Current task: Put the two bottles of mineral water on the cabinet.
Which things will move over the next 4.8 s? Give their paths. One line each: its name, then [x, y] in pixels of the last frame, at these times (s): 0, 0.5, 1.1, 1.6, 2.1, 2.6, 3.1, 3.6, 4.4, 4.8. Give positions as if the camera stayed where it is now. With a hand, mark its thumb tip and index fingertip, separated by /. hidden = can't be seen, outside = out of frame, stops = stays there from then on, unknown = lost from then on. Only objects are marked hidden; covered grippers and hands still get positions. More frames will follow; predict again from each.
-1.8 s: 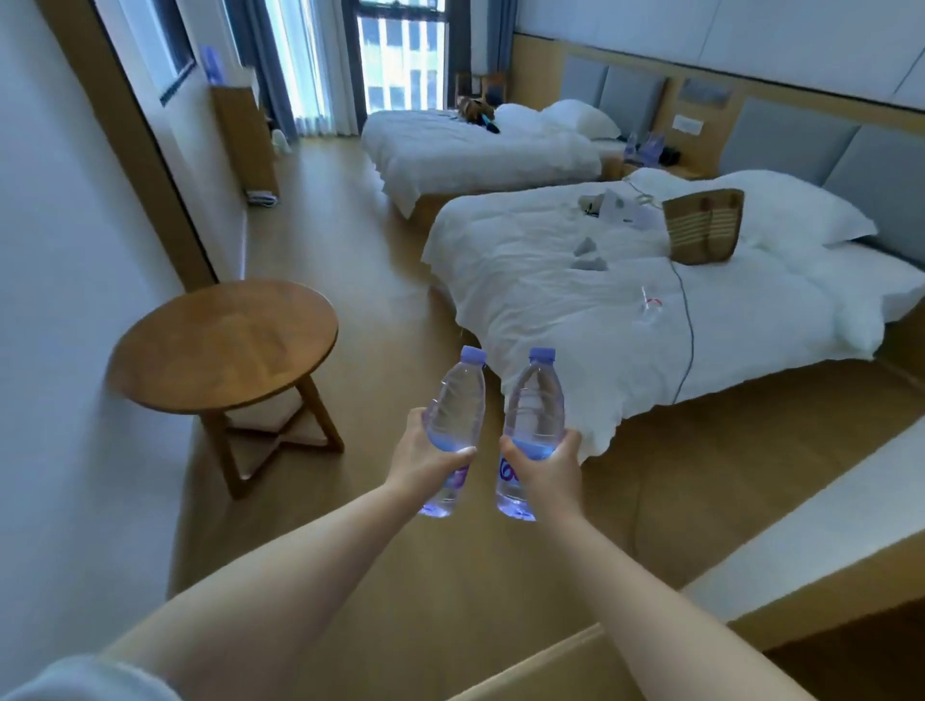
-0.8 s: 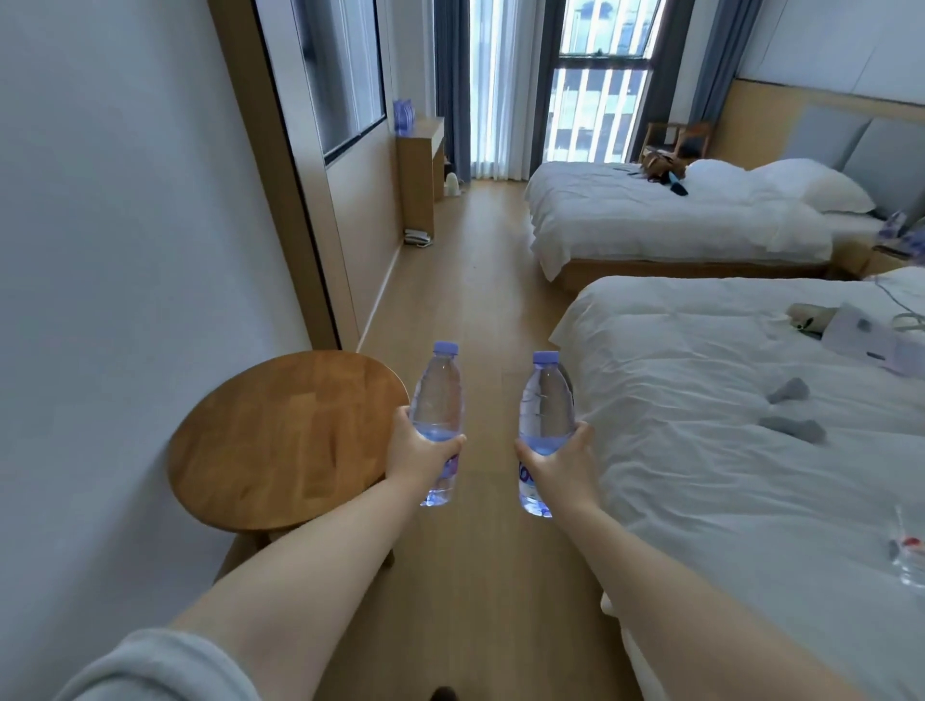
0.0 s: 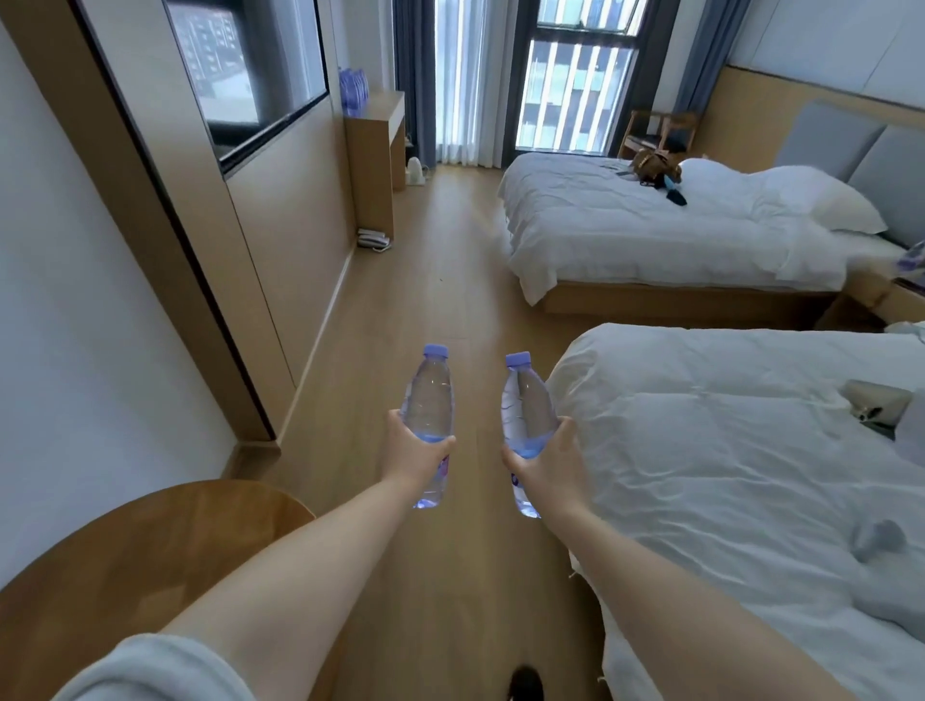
clear water bottle with purple cap: [429, 425] [431, 276] [403, 178] [427, 161] [437, 131] [439, 105] [440, 92] [413, 85] [389, 79] [371, 82]
clear water bottle with purple cap: [526, 432] [500, 268] [453, 186] [458, 168] [468, 132] [464, 109] [461, 93] [434, 86] [397, 80] [377, 82]
left hand: [453, 437]/[415, 418] [446, 290]/[420, 277] [415, 184]/[392, 181] [436, 166]/[420, 163] [444, 137]/[431, 135] [446, 109]/[435, 109] [446, 95]/[437, 95] [418, 87]/[409, 88] [393, 79]/[384, 81] [374, 83]/[369, 83]
right hand: [500, 444]/[542, 431] [482, 274]/[509, 269] [440, 189]/[461, 189] [448, 166]/[466, 170] [459, 134]/[473, 134] [457, 109]/[467, 113] [456, 93]/[464, 95] [430, 86]/[437, 86] [396, 78]/[396, 81] [380, 82]/[376, 82]

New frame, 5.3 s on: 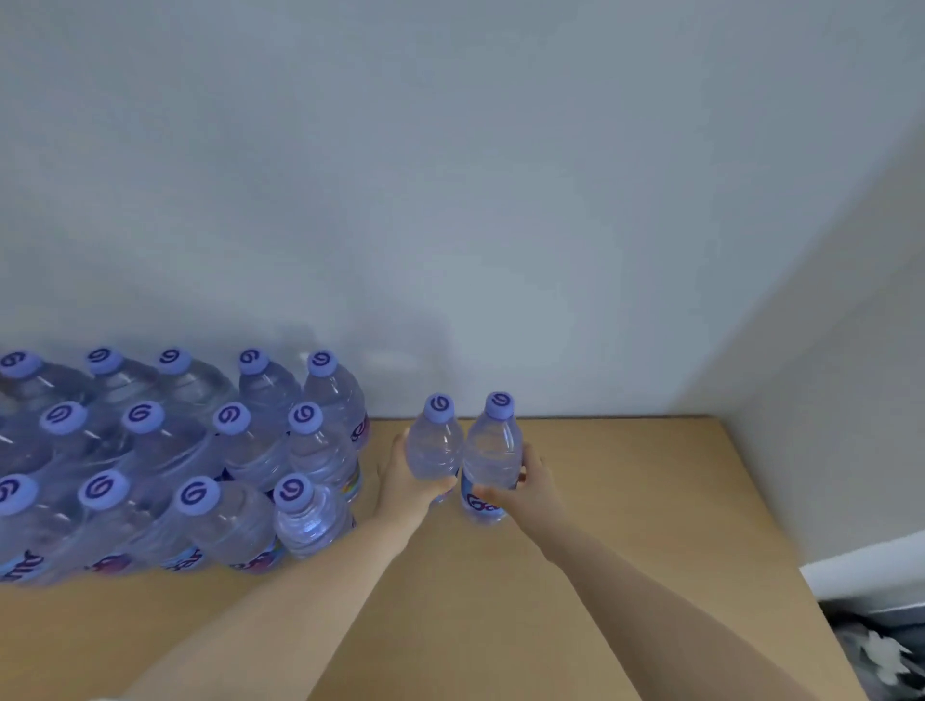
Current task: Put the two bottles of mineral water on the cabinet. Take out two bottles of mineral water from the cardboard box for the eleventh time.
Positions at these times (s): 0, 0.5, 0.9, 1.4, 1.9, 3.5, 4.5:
clear water bottle with purple cap: [435, 448] [412, 428] [397, 412] [397, 407] [399, 406] hidden hidden
clear water bottle with purple cap: [491, 458] [469, 424] [456, 411] [453, 408] [452, 408] hidden hidden
left hand: [453, 482]/[444, 458] [434, 456]/[419, 441] [423, 437]/[394, 419] [418, 430]/[397, 430] [416, 476]/[419, 470] unknown
right hand: [477, 490]/[496, 460] [462, 460]/[469, 423] [450, 447]/[461, 412] [444, 442]/[455, 406] [470, 457]/[472, 443] outside unknown

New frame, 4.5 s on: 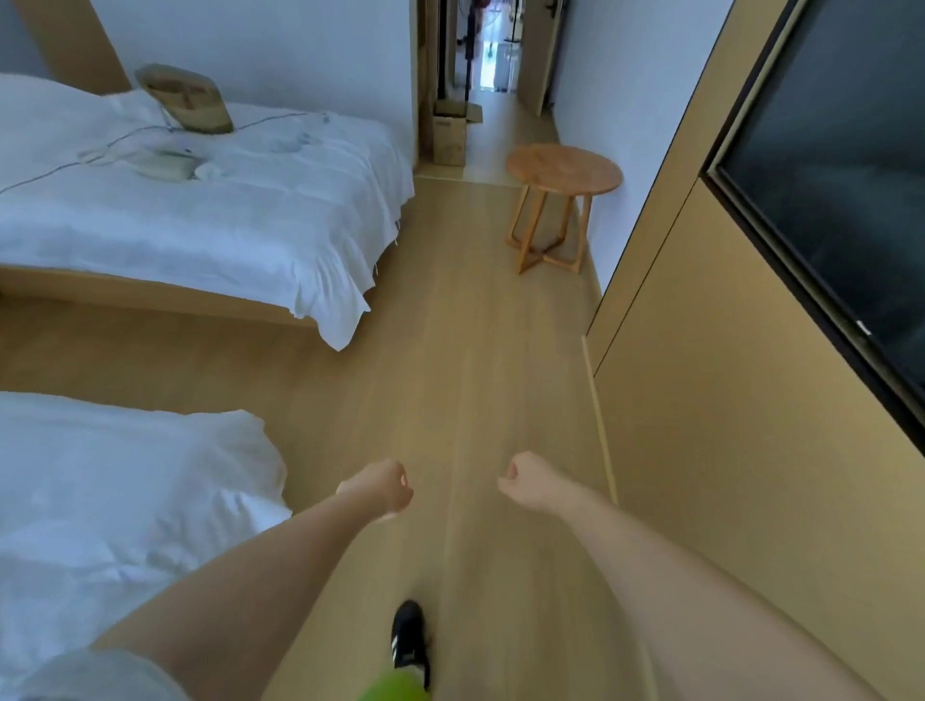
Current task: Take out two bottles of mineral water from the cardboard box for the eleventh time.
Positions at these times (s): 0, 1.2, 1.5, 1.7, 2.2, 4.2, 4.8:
left hand: [401, 482]/[401, 484] [477, 173]/[474, 183] [470, 154]/[469, 157] [465, 134]/[462, 140] [472, 109]/[471, 112] unknown
right hand: [499, 480]/[510, 485] [519, 180]/[526, 189] [507, 155]/[512, 163] [501, 129]/[506, 138] [504, 106]/[508, 114] unknown

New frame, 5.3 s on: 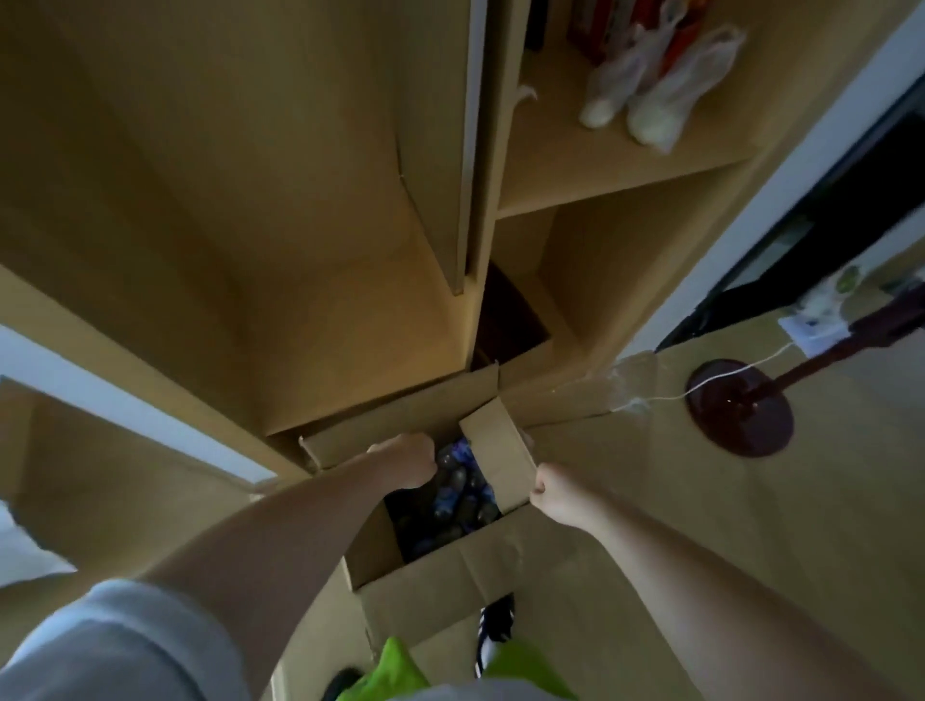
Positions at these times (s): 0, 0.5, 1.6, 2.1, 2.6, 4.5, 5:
clear water bottle with purple cap: hidden [451, 473] [449, 494] [450, 500] [443, 484] [424, 499] [422, 491]
left hand: [432, 457]/[427, 464] [409, 495]/[415, 505] [442, 518]/[442, 519] [433, 521]/[436, 525] [430, 475]/[440, 487] [435, 493]/[413, 497] [432, 489]/[408, 491]
right hand: [531, 491]/[545, 499] [502, 485]/[519, 496] [431, 490]/[442, 500] [440, 498]/[442, 504] [447, 489]/[440, 502] unknown

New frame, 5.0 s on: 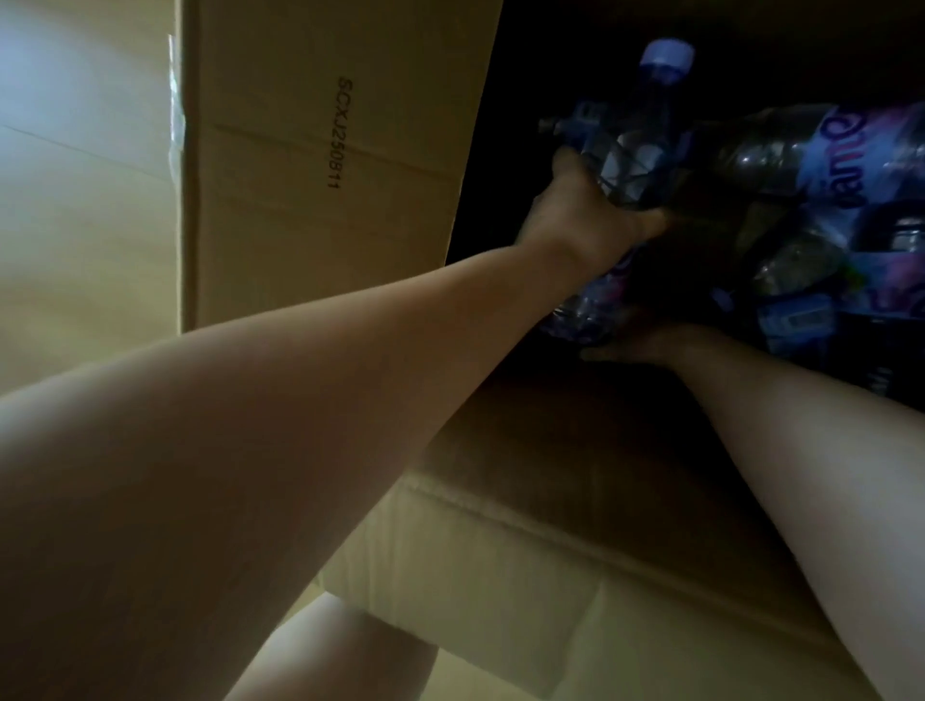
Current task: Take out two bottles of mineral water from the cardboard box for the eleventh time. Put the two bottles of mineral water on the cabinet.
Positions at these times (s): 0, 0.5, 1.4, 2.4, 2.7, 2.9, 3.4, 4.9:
clear water bottle with purple cap: [624, 195] [647, 196] hidden hidden hidden hidden hidden hidden
left hand: [661, 213]/[588, 165] [710, 213]/[620, 153] unknown
right hand: [578, 361]/[584, 312] [601, 324]/[627, 302] unknown

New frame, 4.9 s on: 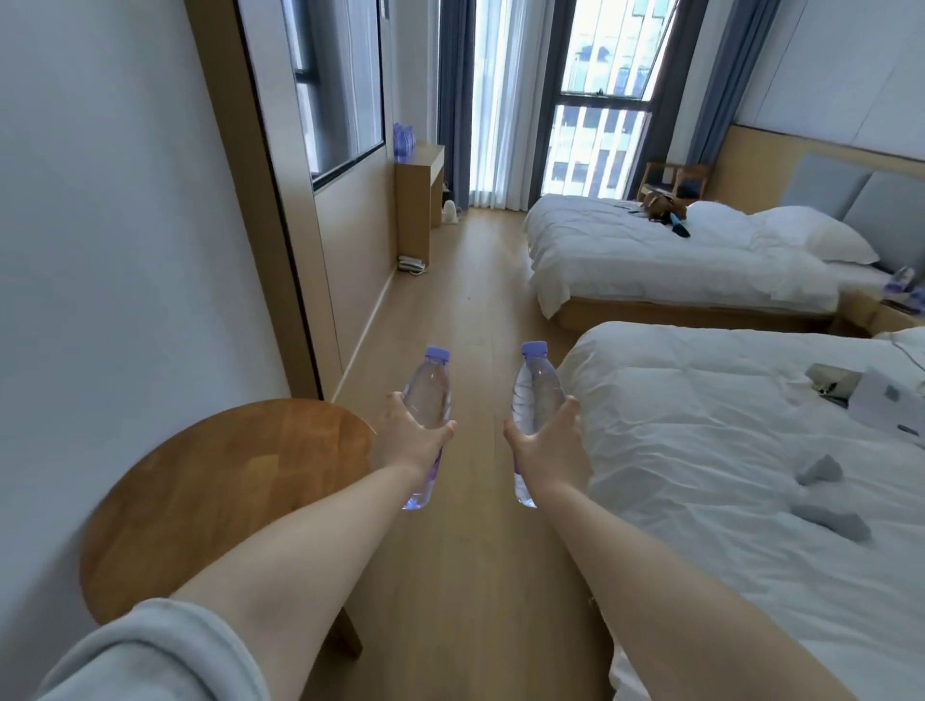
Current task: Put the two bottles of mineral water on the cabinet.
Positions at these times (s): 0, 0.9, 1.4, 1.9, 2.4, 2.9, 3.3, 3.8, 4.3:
clear water bottle with purple cap: [425, 426] [462, 254] [461, 221] [453, 195] [459, 169] [456, 158] [461, 151] [462, 139] [454, 135]
clear water bottle with purple cap: [536, 423] [522, 257] [504, 220] [484, 196] [485, 170] [482, 160] [482, 156] [482, 140] [471, 134]
left hand: [454, 417]/[410, 401] [478, 248]/[456, 245] [473, 217]/[456, 213] [464, 191]/[449, 190] [467, 164]/[456, 165] [463, 156]/[453, 154] [468, 149]/[458, 148] [468, 135]/[457, 137] [459, 132]/[450, 134]
right hand: [510, 411]/[558, 399] [510, 251]/[531, 250] [494, 215]/[511, 215] [474, 192]/[489, 193] [478, 168]/[489, 167] [476, 157]/[485, 157] [477, 154]/[484, 154] [478, 138]/[483, 138] [467, 132]/[471, 132]

